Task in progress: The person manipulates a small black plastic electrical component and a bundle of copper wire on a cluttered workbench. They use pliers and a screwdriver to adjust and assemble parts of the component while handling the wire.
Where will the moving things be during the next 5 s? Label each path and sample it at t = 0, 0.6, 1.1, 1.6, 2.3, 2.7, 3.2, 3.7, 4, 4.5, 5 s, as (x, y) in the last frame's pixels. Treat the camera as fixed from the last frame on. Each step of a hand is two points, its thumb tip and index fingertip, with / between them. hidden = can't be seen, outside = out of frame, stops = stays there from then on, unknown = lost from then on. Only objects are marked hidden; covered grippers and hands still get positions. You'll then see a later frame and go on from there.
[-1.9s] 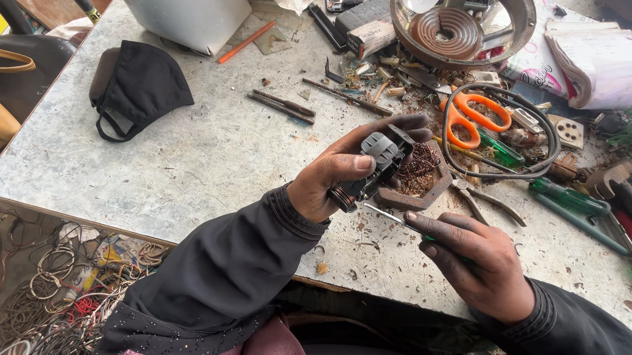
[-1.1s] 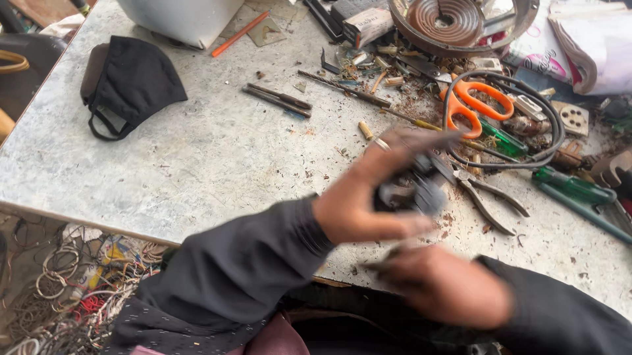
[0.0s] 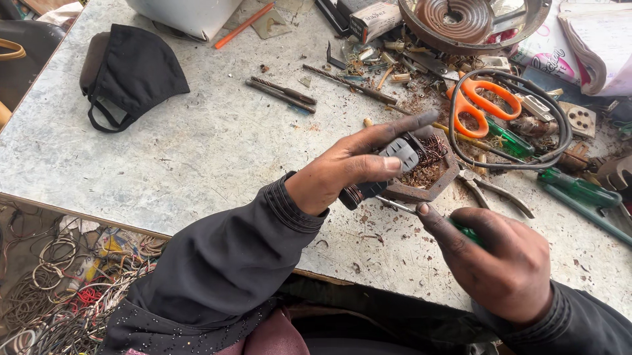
black plastic stator with copper coil: (387, 166) (386, 162) (388, 175) (385, 176) (396, 179) (391, 181) (391, 192) (385, 166) (389, 159) stops
green-handled screwdriver: (444, 223) (438, 221) (420, 221) (422, 221) (421, 228) (428, 228) (420, 239) (425, 221) (427, 222) (424, 220) (419, 223)
left hand: (392, 166)/(427, 117) (392, 160)/(420, 115) (392, 174)/(431, 143) (387, 165)/(431, 142) (400, 182)/(434, 153) (400, 176)/(433, 155) (401, 183)/(442, 165) (383, 157)/(427, 119) (391, 161)/(423, 116) (387, 159)/(417, 116) (393, 163)/(423, 128)
right hand: (444, 234)/(423, 211) (448, 239)/(416, 212) (422, 244)/(413, 213) (431, 242)/(423, 217) (428, 249)/(413, 221) (431, 251)/(421, 221) (432, 255)/(407, 244) (433, 241)/(419, 209) (434, 239)/(418, 208) (429, 236)/(415, 205) (431, 238)/(409, 214)

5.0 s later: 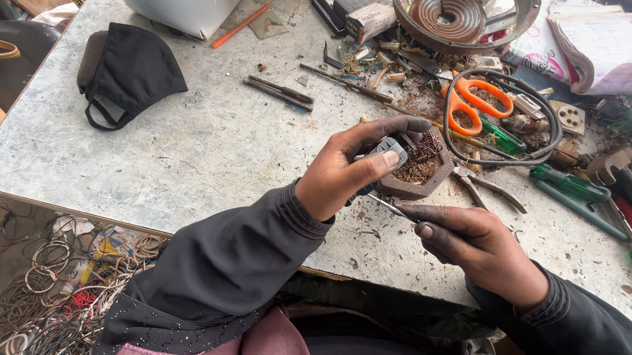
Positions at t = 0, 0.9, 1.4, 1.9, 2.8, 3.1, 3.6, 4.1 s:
black plastic stator with copper coil: (385, 158) (386, 156) (370, 142) (361, 136) (353, 141) (356, 139) (358, 130) (362, 139)
green-handled screwdriver: (415, 221) (418, 220) (409, 207) (400, 202) (396, 197) (399, 198) (402, 199) (392, 192)
left hand: (389, 160)/(418, 127) (393, 159)/(415, 123) (382, 140)/(386, 106) (370, 139)/(370, 104) (339, 117)/(352, 88) (355, 129)/(359, 90) (367, 137)/(363, 98) (342, 120)/(358, 92)
right hand: (426, 235)/(405, 212) (429, 241)/(411, 209) (418, 232)/(407, 199) (408, 225)/(398, 193) (405, 224)/(398, 188) (409, 226)/(401, 191) (408, 226)/(400, 189) (394, 218)/(393, 179)

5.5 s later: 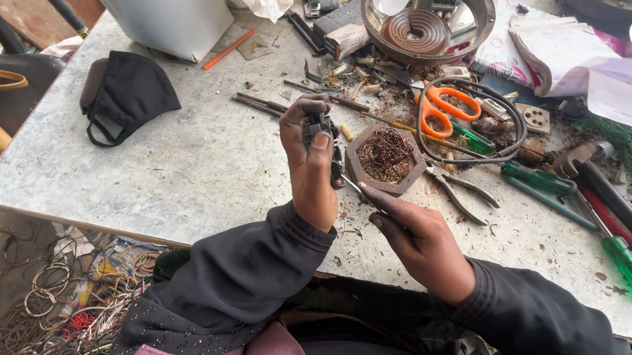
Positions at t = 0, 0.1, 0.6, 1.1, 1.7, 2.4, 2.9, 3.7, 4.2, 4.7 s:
black plastic stator with copper coil: (324, 142) (328, 143) (349, 157) (350, 158) (340, 193) (351, 191) (354, 189) (313, 163) (306, 157) (304, 161)
green-handled screwdriver: (369, 201) (371, 200) (360, 187) (387, 196) (380, 216) (373, 228) (379, 232) (368, 214) (368, 214) (347, 202)
left hand: (323, 137)/(315, 104) (319, 133)/(312, 100) (314, 127)/(331, 112) (338, 123)/(365, 106) (364, 169)/(395, 157) (362, 190)/(373, 190) (364, 193)/(377, 193) (307, 132)/(319, 110) (319, 148)/(322, 133) (293, 136)/(292, 120)
right hand: (376, 225)/(367, 189) (373, 220)/(366, 187) (366, 212)/(362, 177) (392, 219)/(387, 183) (390, 232)/(368, 206) (386, 250)/(372, 222) (381, 239)/(377, 241) (370, 235)/(356, 196) (371, 237)/(356, 204) (353, 226)/(339, 192)

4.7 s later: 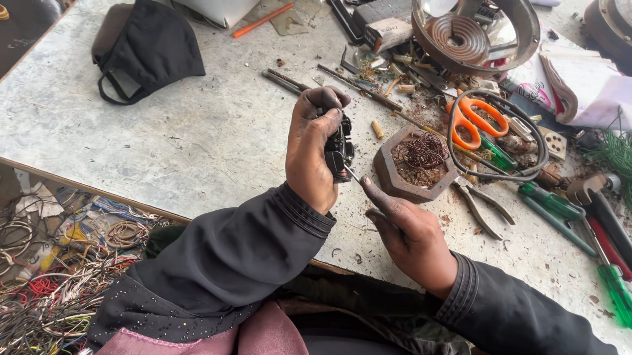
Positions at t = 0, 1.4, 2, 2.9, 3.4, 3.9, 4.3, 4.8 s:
black plastic stator with copper coil: (338, 146) (361, 190) (361, 194) (355, 175) (344, 157) (342, 150) (359, 164) (336, 151)
green-handled screwdriver: (371, 193) (402, 203) (410, 212) (392, 212) (378, 206) (369, 206) (416, 196) (391, 215)
left hand: (330, 118)/(332, 101) (368, 117)/(395, 159) (380, 129)/(396, 173) (363, 116)/(386, 153) (350, 121)/(356, 115) (342, 138)/(337, 129) (322, 119)/(351, 123) (297, 99)/(330, 109)
right hand: (372, 219)/(367, 182) (409, 217)/(396, 194) (408, 221)/(395, 202) (395, 224)/(390, 208) (378, 221)/(367, 214) (366, 221)/(361, 210) (411, 211)/(417, 194) (396, 237)/(384, 199)

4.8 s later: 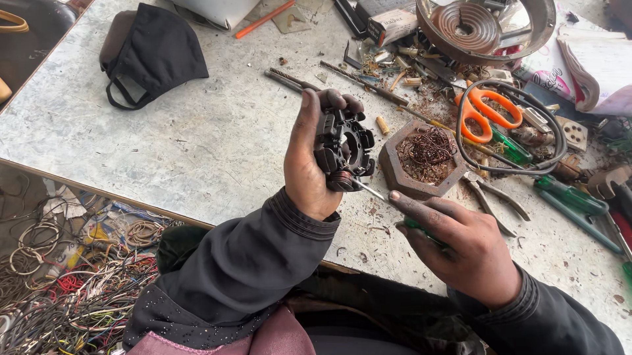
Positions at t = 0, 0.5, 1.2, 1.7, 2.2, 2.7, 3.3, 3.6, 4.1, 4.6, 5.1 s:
black plastic stator with copper coil: (344, 148) (349, 157) (348, 152) (342, 154) (357, 155) (373, 93) (391, 137) (389, 139) (392, 139) (391, 142) (397, 140)
green-handled screwdriver: (403, 212) (401, 201) (394, 195) (378, 201) (410, 209) (595, 134) (446, 146) (432, 151) (429, 160) (430, 156) (585, 122)
left hand: (303, 96)/(338, 104) (348, 114)/(352, 110) (341, 125)/(330, 109) (315, 120)/(317, 108) (339, 125)/(340, 107) (365, 46)/(376, 36) (417, 103)/(419, 94) (416, 105)/(418, 97) (418, 109)/(421, 102) (417, 105)/(417, 99) (408, 93)/(404, 80)
right hand: (409, 234)/(394, 196) (412, 229)/(390, 198) (394, 224)/(377, 190) (391, 226)/(383, 194) (397, 225)/(391, 187) (544, 129)/(553, 127) (447, 173)/(438, 150) (450, 174)/(443, 150) (445, 180)/(435, 158) (445, 179)/(431, 154) (568, 124)/(572, 115)

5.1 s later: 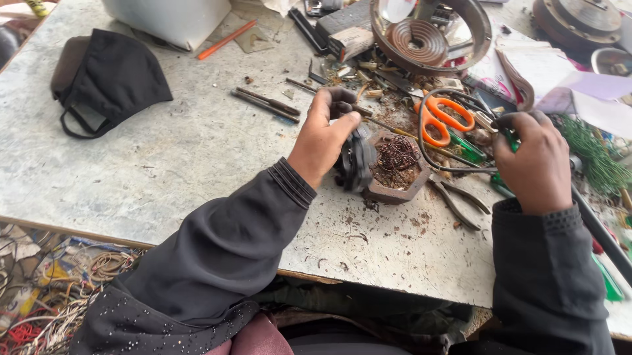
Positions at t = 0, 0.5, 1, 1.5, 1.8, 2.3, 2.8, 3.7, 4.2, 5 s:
black plastic stator with copper coil: (354, 158) (368, 175) (365, 178) (370, 145) (382, 149) (382, 150) (381, 150) (376, 145) (380, 154) (350, 118)
left hand: (359, 114)/(355, 102) (386, 142)/(385, 138) (370, 191)/(380, 163) (366, 123)/(362, 116) (379, 121)/(375, 110) (386, 143)/(384, 123) (392, 150)/(387, 125) (375, 128)/(376, 115) (392, 159)/(389, 131) (342, 102)/(345, 98)
right hand: (498, 135)/(501, 127) (538, 114)/(547, 96) (569, 102)/(561, 97) (462, 146)/(463, 123) (415, 183)/(425, 156) (407, 185)/(419, 153) (411, 180)/(425, 155) (441, 151)/(446, 147) (441, 164)/(440, 135) (447, 160)/(446, 151)

